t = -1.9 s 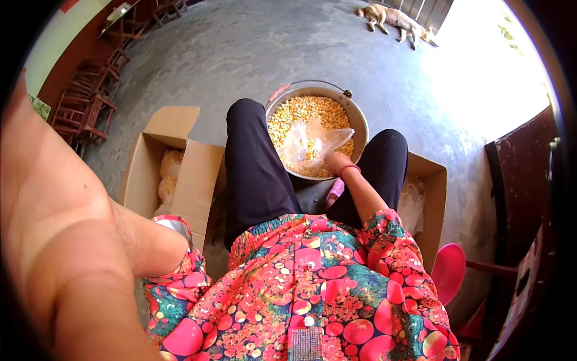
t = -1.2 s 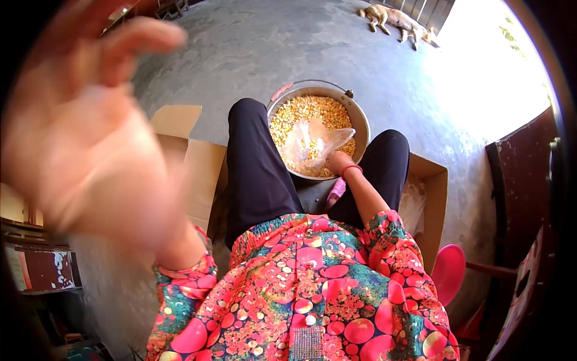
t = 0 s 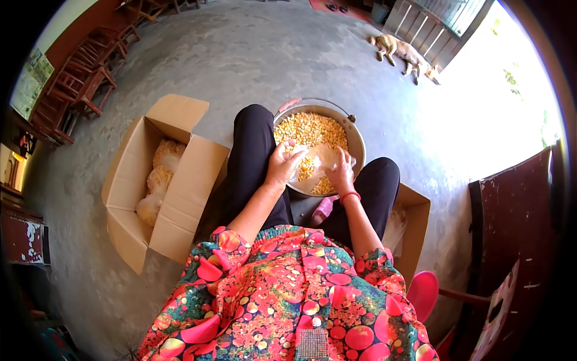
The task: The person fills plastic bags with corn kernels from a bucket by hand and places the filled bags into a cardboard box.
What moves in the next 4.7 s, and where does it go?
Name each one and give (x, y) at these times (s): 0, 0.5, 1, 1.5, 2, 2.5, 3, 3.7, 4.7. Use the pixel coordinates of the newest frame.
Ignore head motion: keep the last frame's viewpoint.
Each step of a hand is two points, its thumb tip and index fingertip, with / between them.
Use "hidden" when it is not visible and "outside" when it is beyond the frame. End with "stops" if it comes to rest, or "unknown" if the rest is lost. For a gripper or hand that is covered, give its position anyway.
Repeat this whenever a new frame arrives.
left hand: (304, 154)/(299, 146) (309, 160)/(311, 158) (310, 166)/(311, 163) (307, 165)/(307, 161) (308, 165)/(308, 162) (307, 166)/(306, 164) (304, 163)/(307, 159) (299, 159)/(303, 149) (307, 167)/(311, 167)
right hand: (330, 167)/(338, 149) (340, 157)/(337, 159) (341, 159)/(338, 161) (342, 160)/(339, 164) (342, 161)/(339, 164) (341, 161)/(339, 163) (341, 160)/(338, 162) (341, 159)/(340, 161) (344, 162)/(345, 154)

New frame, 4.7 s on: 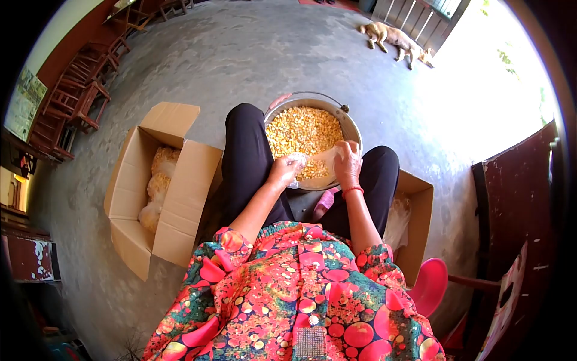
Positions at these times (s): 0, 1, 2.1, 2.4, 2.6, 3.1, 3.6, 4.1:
clear plastic bag: (315, 169) (328, 166) (320, 168) (321, 170) (317, 171) (319, 174) (334, 169) (314, 170)
left hand: (303, 162)/(306, 162) (310, 188)/(312, 183) (294, 155)/(300, 158) (301, 158)/(305, 159) (289, 154)/(295, 156) (321, 186)/(321, 192) (321, 192)/(322, 194) (296, 160)/(301, 166)
right hand: (339, 154)/(340, 146) (278, 156)/(275, 141) (313, 163)/(313, 168) (319, 169)/(314, 164) (325, 174)/(326, 171) (288, 144)/(286, 143) (284, 172)/(281, 169) (323, 140)/(319, 147)

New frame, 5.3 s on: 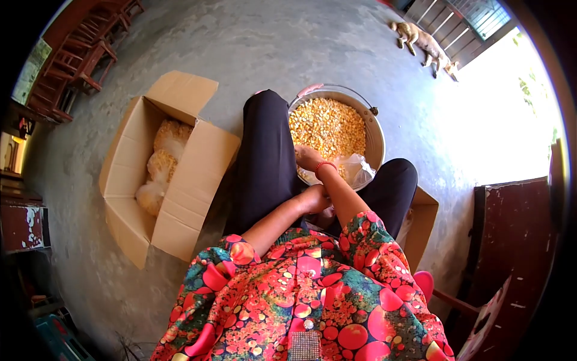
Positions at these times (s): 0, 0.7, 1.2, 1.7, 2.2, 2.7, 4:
left hand: (336, 199)/(336, 199) (321, 162)/(325, 172) (318, 158)/(322, 167) (338, 195)/(335, 204) (337, 202)/(332, 212) (322, 164)/(326, 174) (336, 195)/(335, 199)
right hand: (293, 157)/(295, 151) (339, 132)/(334, 138) (335, 160)/(332, 164) (302, 151)/(299, 142) (293, 164)/(292, 163) (336, 137)/(330, 140) (293, 160)/(290, 156)

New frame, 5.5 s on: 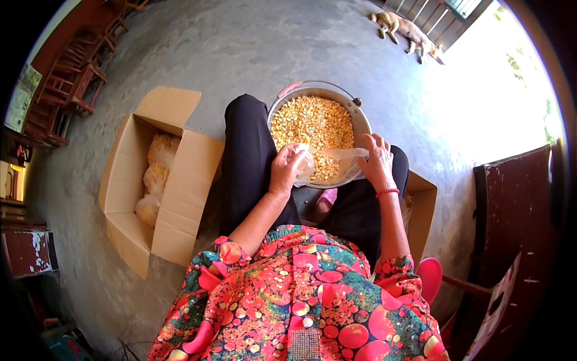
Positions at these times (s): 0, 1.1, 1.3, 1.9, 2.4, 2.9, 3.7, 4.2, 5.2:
clear plastic bag: (325, 165) (321, 166) (310, 167) (188, 110) (132, 184) (147, 180) (152, 190) stops
clear plastic bag: hidden hidden hidden hidden hidden (399, 216) (390, 223) (421, 224) (371, 198)
left hand: (302, 151)/(302, 146) (336, 180)/(332, 149) (322, 164)/(327, 151) (161, 94)/(175, 86) (118, 176)/(117, 174) (148, 168)/(147, 157) (325, 187)/(325, 183) (334, 173)/(335, 166) (341, 163)/(338, 153)
right hand: (364, 157)/(364, 142) (317, 163)/(318, 159) (304, 175)/(299, 171) (364, 156)/(359, 150) (403, 169)/(400, 164) (392, 221)/(392, 218) (371, 242)/(372, 241) (431, 244)/(431, 242) (401, 218)/(399, 220)

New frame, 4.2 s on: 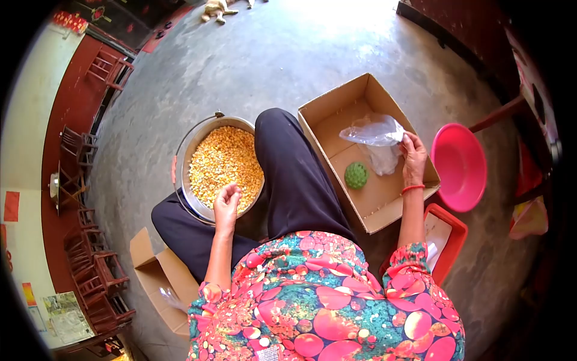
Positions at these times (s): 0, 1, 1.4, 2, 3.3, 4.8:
clear plastic bag: (372, 132) (273, 185) (264, 175) (288, 140) (204, 190) (210, 203)
left hand: (240, 193)/(239, 185) (228, 187)/(226, 179) (303, 215)/(298, 199) (271, 199)/(266, 197) (190, 206)/(186, 197) (191, 203)/(197, 198)
right hand: (404, 137)/(403, 134) (321, 167)/(322, 170) (315, 158)/(320, 172) (344, 165)/(343, 169) (209, 164)/(208, 148) (214, 194)/(205, 180)

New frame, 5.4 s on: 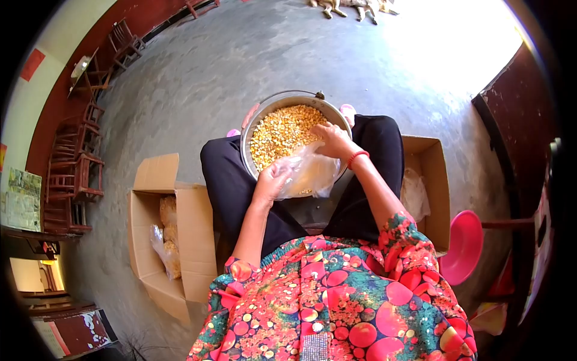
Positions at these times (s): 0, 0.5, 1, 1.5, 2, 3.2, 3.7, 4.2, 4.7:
clear plastic bag: (305, 173) (290, 172) (293, 166) (301, 165) (298, 165) (299, 172) stops
left hand: (286, 167)/(289, 164) (272, 158)/(277, 158) (268, 156)/(275, 158) (283, 156)/(272, 139) (284, 166)/(290, 159) (285, 174)/(284, 165) (282, 174)/(280, 157) (295, 179)/(292, 168) (292, 177)/(287, 166)
right hand: (315, 139)/(315, 134) (301, 182)/(301, 180) (307, 155)/(305, 150) (307, 156)/(306, 153) (296, 186)/(293, 180) (286, 130)/(283, 133) (292, 153)/(289, 157) (309, 141)/(313, 132) (294, 131)/(291, 134)

